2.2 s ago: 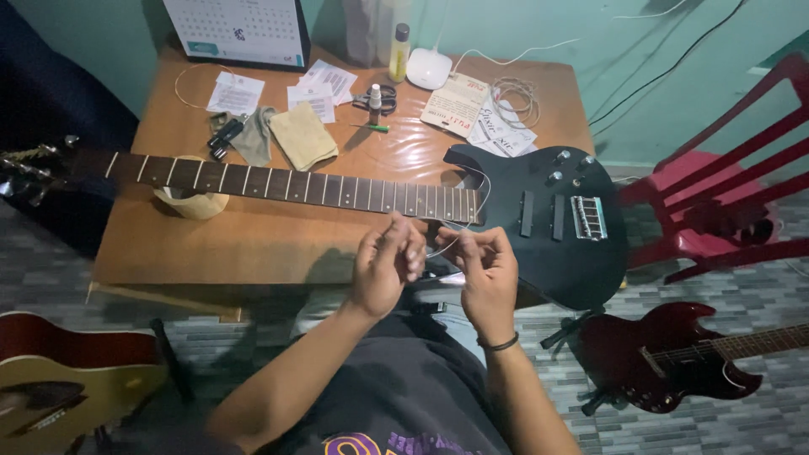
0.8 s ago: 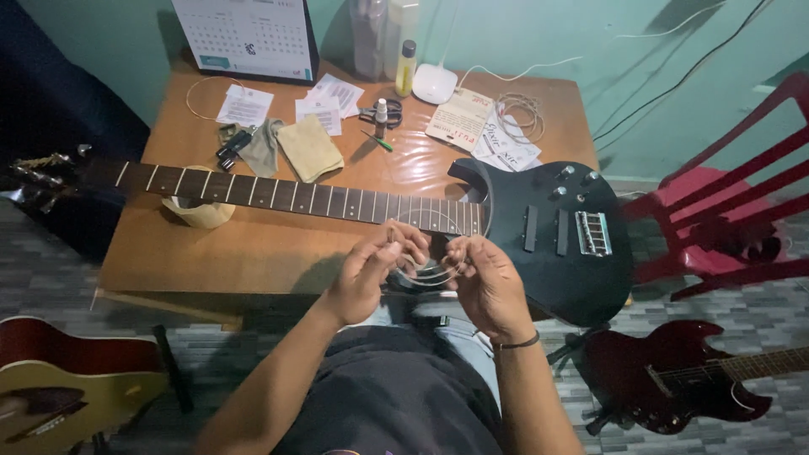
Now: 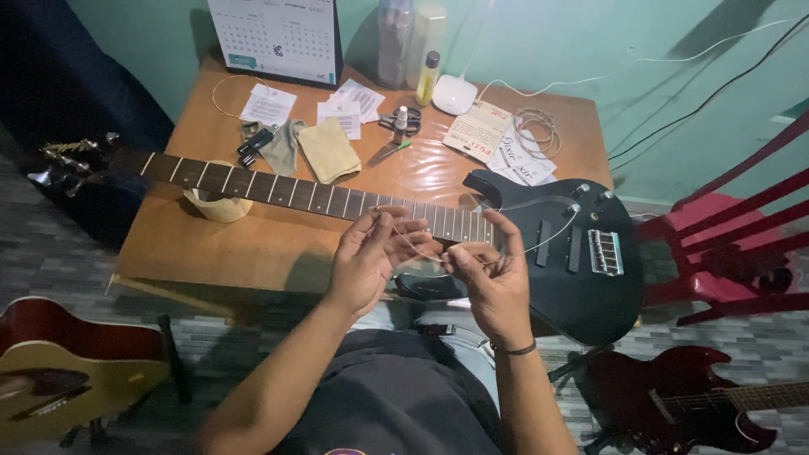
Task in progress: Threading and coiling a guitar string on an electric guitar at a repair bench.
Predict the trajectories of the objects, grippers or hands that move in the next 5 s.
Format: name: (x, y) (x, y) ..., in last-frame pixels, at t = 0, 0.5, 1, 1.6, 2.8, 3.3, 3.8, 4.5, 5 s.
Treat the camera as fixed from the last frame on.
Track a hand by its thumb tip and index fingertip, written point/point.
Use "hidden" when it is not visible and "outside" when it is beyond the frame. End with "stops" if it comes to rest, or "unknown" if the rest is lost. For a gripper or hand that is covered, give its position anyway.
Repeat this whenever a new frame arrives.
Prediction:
thin silver guitar string: (437, 258) (440, 276) (440, 269) (447, 272) (415, 282) (416, 265) (436, 270) (449, 267) (446, 261)
left hand: (385, 215)/(403, 211) (400, 226)/(403, 228) (399, 232)/(399, 245) (408, 242)/(409, 250) (333, 190)/(358, 173) (327, 193)/(365, 192) (336, 191)/(370, 239) (344, 194)/(369, 172) (328, 189)/(348, 169)
right hand: (458, 253)/(487, 215) (469, 249)/(488, 214) (464, 246)/(486, 213) (480, 240)/(498, 213) (517, 177)/(493, 168) (646, 190)/(629, 170) (674, 214)/(668, 181) (717, 237)/(687, 222) (723, 264)/(697, 277)

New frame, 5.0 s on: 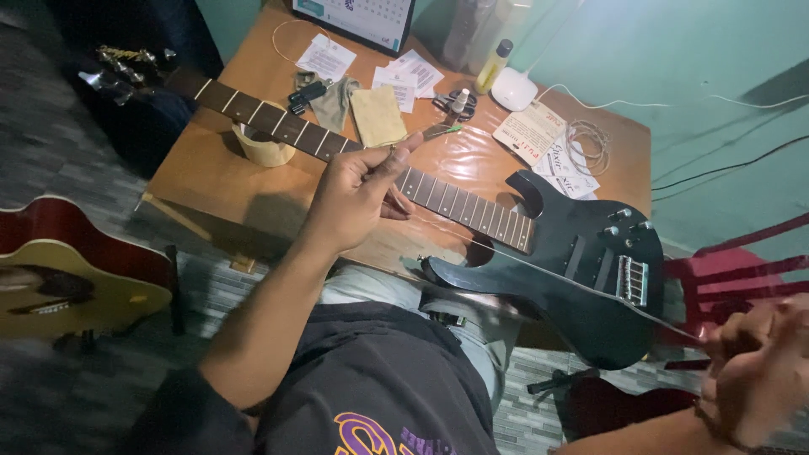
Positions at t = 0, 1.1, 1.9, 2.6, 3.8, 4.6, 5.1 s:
thin silver guitar string: (499, 253) (470, 249) (469, 251) (469, 242) (459, 281) (441, 245) (453, 247)
left hand: (408, 153)/(424, 138) (445, 175)/(459, 155) (438, 159)/(461, 152) (460, 171)/(486, 163) (464, 202)/(481, 198) (452, 171)/(473, 157) (454, 189)/(476, 166)
right hand: (785, 318)/(747, 325) (539, 299)/(559, 334) (530, 289)/(504, 310) (507, 264)/(500, 305) (555, 203)/(518, 200) (459, 246)/(469, 248) (469, 236)/(473, 234)

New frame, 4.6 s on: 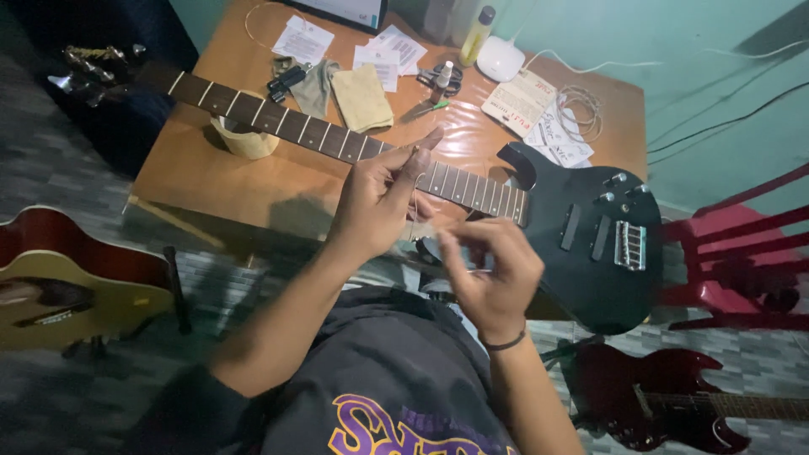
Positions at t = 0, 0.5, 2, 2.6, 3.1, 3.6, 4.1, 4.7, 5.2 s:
thin silver guitar string: (423, 227) (436, 228) (505, 280) (511, 305) (498, 276) (497, 243) (483, 246) (506, 249) (468, 229)
left hand: (427, 151)/(449, 135) (430, 169)/(452, 144) (378, 157)/(411, 161) (384, 131)/(381, 165) (411, 188)/(422, 191) (493, 248)/(498, 188) (493, 229)/(490, 176) (409, 143)/(408, 186) (446, 177)/(433, 219)
right hand: (444, 227)/(453, 229) (453, 216)/(458, 214) (786, 276)/(777, 297) (715, 218)/(703, 215) (630, 225)/(586, 191) (540, 176)/(561, 198) (500, 231)/(486, 207) (544, 217)/(537, 235) (497, 194)/(500, 212)

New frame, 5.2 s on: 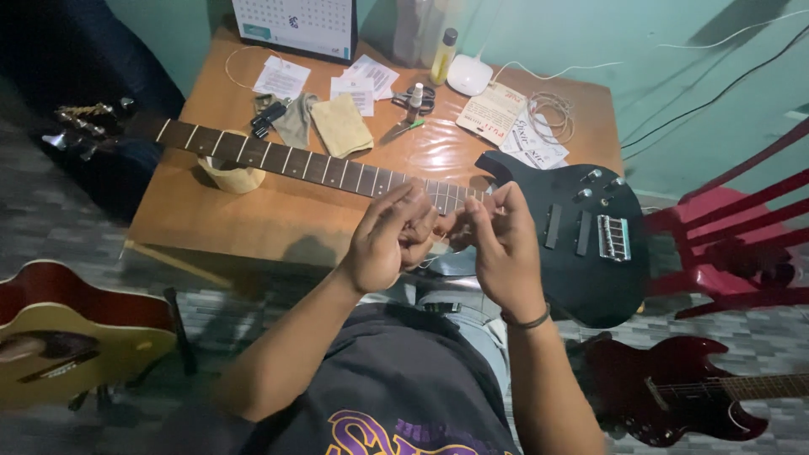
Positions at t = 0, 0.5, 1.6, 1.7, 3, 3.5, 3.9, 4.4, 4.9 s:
thin silver guitar string: (442, 234) (442, 225) (502, 208) (498, 189) (457, 233) (455, 254) (463, 243) (495, 224) (513, 225)
left hand: (416, 188)/(409, 228) (421, 198)/(422, 232) (390, 171)/(380, 201) (396, 169)/(389, 200) (396, 167)/(400, 184) (445, 210)/(452, 213) (452, 219)/(457, 210) (417, 192)/(424, 190) (374, 166)/(379, 177)
right hand: (466, 198)/(471, 215) (473, 201)/(477, 181) (610, 203)/(614, 187) (558, 207)/(555, 206) (507, 220)/(491, 211) (482, 200)/(492, 203) (485, 216)/(471, 192) (595, 186)/(613, 168) (671, 196)/(668, 195)

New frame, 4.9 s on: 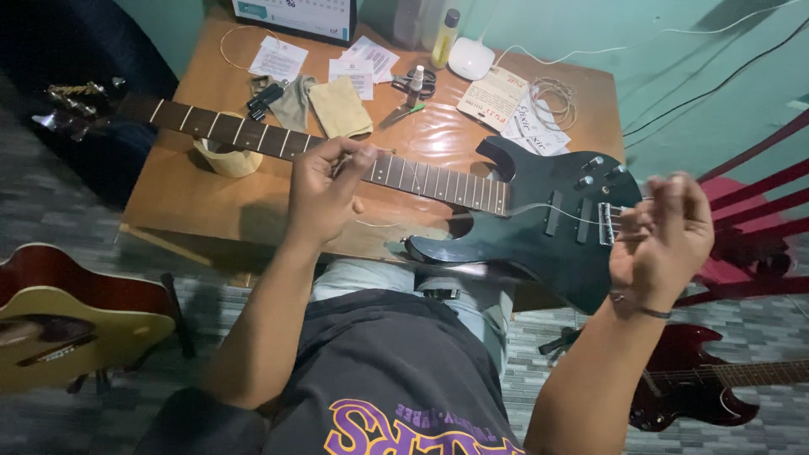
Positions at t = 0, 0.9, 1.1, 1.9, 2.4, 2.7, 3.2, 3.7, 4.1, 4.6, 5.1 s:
thin silver guitar string: (512, 211) (450, 244) (450, 244) (451, 209) (459, 210) (459, 206) (490, 207) (463, 254) (501, 268) (494, 266) (493, 261)
left hand: (371, 149)/(376, 161) (458, 208)/(466, 214) (451, 211)/(457, 220) (419, 198)/(444, 218) (446, 212)/(444, 215) (432, 206)/(429, 203) (391, 166)/(397, 185) (430, 197)/(430, 210) (461, 252)/(460, 263) (447, 248)/(438, 270) (468, 294)/(474, 291)
right hand: (671, 182)/(668, 181) (460, 216)/(476, 207) (449, 216)/(445, 205) (488, 203)/(482, 209) (487, 196)/(483, 202) (499, 179)/(497, 186) (644, 163)/(623, 168) (616, 154)/(620, 151) (598, 119)/(597, 127) (661, 134)/(655, 140) (661, 129)/(658, 135)

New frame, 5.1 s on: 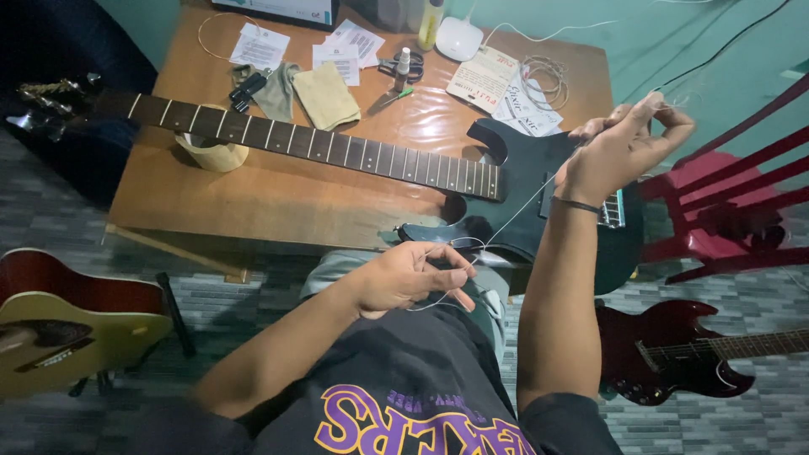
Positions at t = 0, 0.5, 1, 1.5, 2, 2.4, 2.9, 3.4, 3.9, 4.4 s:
thin silver guitar string: (487, 245) (480, 249) (449, 207) (456, 224) (456, 224) (444, 234) (455, 226) (463, 206) (460, 195) (427, 117)
left hand: (462, 280)/(468, 276) (445, 290)/(455, 275) (442, 271)/(444, 263) (457, 220)/(451, 202) (444, 233)/(451, 211) (416, 179)/(457, 192) (362, 147)/(415, 136) (408, 217)/(426, 180) (386, 172)/(396, 180) (406, 70)/(444, 60)
right hand: (653, 102)/(650, 109) (715, 104)/(703, 110) (636, 100)/(616, 97) (491, 223)/(472, 218) (488, 238)/(487, 238) (497, 231)/(470, 216) (537, 221)/(527, 248) (562, 208)/(544, 215) (529, 113)/(527, 127) (495, 174)/(436, 223)

